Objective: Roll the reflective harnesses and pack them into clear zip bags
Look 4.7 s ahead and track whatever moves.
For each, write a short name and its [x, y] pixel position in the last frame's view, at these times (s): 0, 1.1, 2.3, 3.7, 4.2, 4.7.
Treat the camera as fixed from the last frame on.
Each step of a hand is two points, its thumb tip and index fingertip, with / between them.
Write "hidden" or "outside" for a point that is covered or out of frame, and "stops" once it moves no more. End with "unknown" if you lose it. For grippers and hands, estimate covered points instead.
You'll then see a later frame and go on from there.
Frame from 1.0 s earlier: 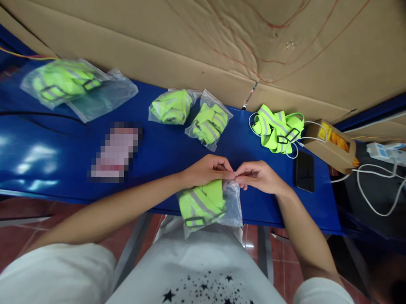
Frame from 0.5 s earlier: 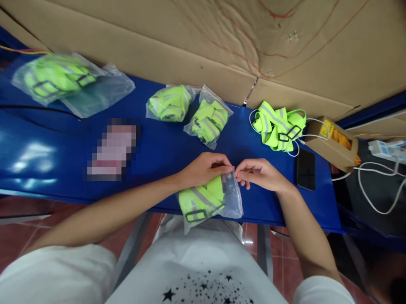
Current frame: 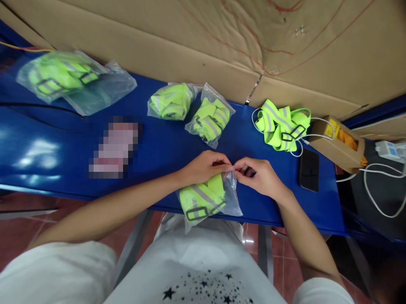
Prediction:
zip bag with rolled neon harness: [208, 198] [204, 197] [208, 193] [113, 48] [131, 69] [131, 69]
empty clear zip bag: [105, 89] [105, 89] [105, 89] [105, 89] [95, 84] [58, 5]
left hand: [236, 169]/[231, 173] [235, 172]/[231, 178] [230, 159]/[231, 164] [120, 22]/[108, 7] [130, 103]/[104, 97] outside
right hand: [233, 173]/[233, 171] [237, 173]/[233, 172] [230, 168]/[231, 169] [241, 155]/[235, 157] [232, 164]/[228, 164] [233, 162]/[229, 159]

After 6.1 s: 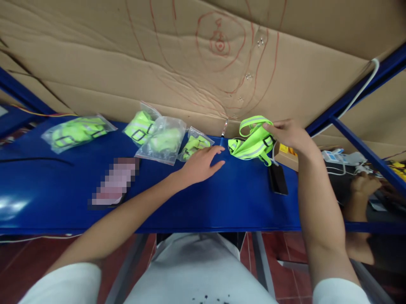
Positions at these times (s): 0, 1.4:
left hand: [222, 162]/[224, 150] [201, 190]/[210, 179]

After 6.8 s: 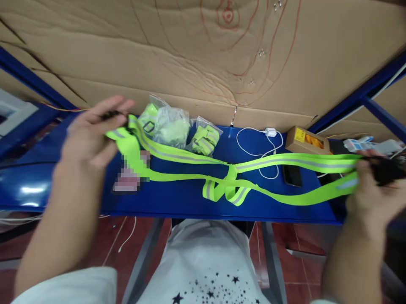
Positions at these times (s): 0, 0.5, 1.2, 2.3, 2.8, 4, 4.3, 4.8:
left hand: [130, 120]/[118, 98] [229, 164]/[236, 141] [210, 165]/[231, 146] [218, 166]/[238, 149] [214, 164]/[235, 144] unknown

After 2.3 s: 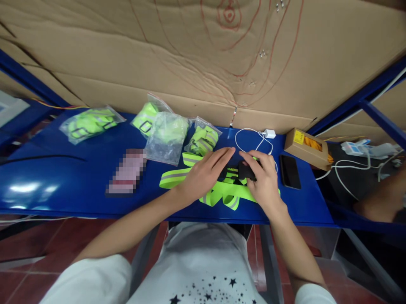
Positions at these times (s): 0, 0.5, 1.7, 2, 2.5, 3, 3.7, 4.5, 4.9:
neon reflective harness with black buckle: [225, 184] [225, 183] [229, 170] [229, 170] [225, 171] stops
right hand: [251, 172]/[238, 152] [249, 174]/[236, 150] [247, 149]/[241, 145] [253, 146]/[241, 139] [243, 146]/[235, 140] [235, 145]/[231, 141] [232, 146]/[230, 150] [244, 136]/[235, 143] [237, 144]/[229, 151]

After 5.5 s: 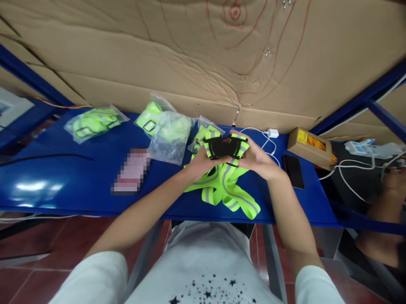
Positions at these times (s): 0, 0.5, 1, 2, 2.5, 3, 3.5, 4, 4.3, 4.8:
neon reflective harness with black buckle: [225, 171] [233, 164] [239, 154] [237, 150] [238, 145] [239, 141] [237, 145] [231, 150] [229, 151] [237, 153]
left hand: [234, 161]/[230, 147] [250, 154]/[253, 143] [253, 145]/[248, 133] [245, 149]/[246, 131] [238, 143]/[231, 142] [251, 148]/[253, 125] [256, 145]/[254, 129] [245, 138]/[249, 131] [249, 139]/[250, 131] [254, 158]/[257, 157]
right hand: [234, 161]/[227, 133] [238, 139]/[234, 126] [265, 129]/[266, 116] [265, 130]/[259, 113] [267, 121]/[268, 106] [260, 123]/[261, 102] [256, 120]/[254, 106] [251, 136]/[236, 127] [262, 143]/[258, 113] [242, 136]/[243, 124]

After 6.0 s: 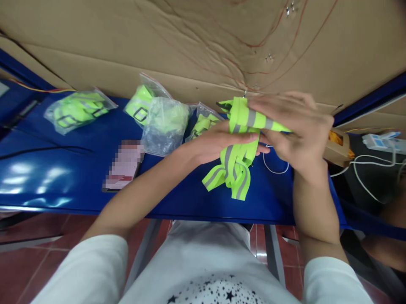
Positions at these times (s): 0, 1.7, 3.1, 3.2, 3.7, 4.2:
neon reflective harness with black buckle: [240, 142] [231, 141] [233, 117] [245, 121] [235, 108] [241, 143]
left hand: [264, 138]/[266, 133] [251, 128]/[256, 118] [248, 128]/[246, 94] [249, 144]/[247, 94] [234, 118]/[235, 110] [247, 156]/[247, 133]
right hand: [260, 124]/[249, 103] [247, 132]/[224, 120] [252, 129]/[240, 108] [254, 132]/[256, 90] [248, 119]/[236, 100] [245, 150]/[247, 119]

